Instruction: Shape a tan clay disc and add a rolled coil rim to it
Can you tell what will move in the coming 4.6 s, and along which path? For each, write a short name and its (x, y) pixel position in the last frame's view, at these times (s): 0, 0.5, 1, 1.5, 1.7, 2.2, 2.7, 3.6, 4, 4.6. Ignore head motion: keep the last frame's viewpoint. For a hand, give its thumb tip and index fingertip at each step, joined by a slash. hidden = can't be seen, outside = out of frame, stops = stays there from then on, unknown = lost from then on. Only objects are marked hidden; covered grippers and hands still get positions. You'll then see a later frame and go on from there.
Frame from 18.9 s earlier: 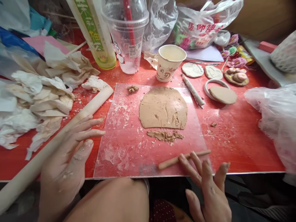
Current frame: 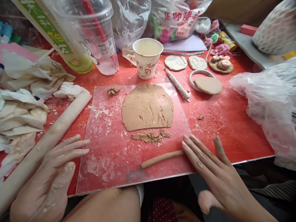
rolled tan clay coil: (171, 154) (173, 154) (169, 155) (179, 154) (182, 151) (175, 154) stops
smooth tan clay disc: (208, 85) (208, 85) (208, 85) (208, 85) (208, 85) (207, 81) (228, 60) (224, 106) outside (98, 156)
right hand: (200, 220)/(185, 146) (203, 158)/(199, 140) (199, 155)/(194, 150) (206, 160)/(205, 157) (218, 156)/(215, 147) (207, 96)/(203, 83) (263, 37)/(234, 47) (272, 80)/(241, 89) outside (144, 178)/(109, 167)

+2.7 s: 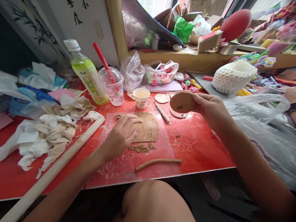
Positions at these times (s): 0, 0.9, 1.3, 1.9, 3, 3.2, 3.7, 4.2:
rolled tan clay coil: (158, 160) (158, 160) (158, 160) (158, 160) (155, 162) (155, 161) (109, 147) (108, 147)
smooth tan clay disc: (183, 102) (166, 126) (208, 145) (110, 151) (109, 161) stops
left hand: (138, 129)/(143, 123) (143, 131)/(147, 126) (192, 108)/(181, 114) (114, 138)/(120, 133) (149, 169)/(147, 159) (149, 164)/(149, 161) (100, 155)/(99, 153) (100, 156)/(100, 155)
right hand: (192, 95)/(184, 97) (180, 117)/(170, 120) (223, 141)/(215, 137) (133, 166)/(116, 153) (176, 164)/(167, 153) (179, 163)/(169, 154) (120, 149)/(121, 145) (117, 153)/(118, 147)

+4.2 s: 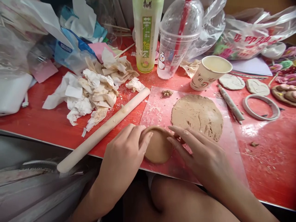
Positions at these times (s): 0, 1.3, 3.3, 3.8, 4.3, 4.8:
rolled tan clay coil: (157, 128) (190, 134) (221, 158) (224, 165) (221, 165) (219, 162)
left hand: (148, 136)/(144, 133) (162, 140)/(164, 134) (154, 140)/(162, 117) unknown
right hand: (171, 140)/(170, 132) (223, 152)/(218, 143) (215, 192)/(227, 158) (223, 204)/(223, 168) (209, 188)/(213, 163) (213, 188)/(218, 164)

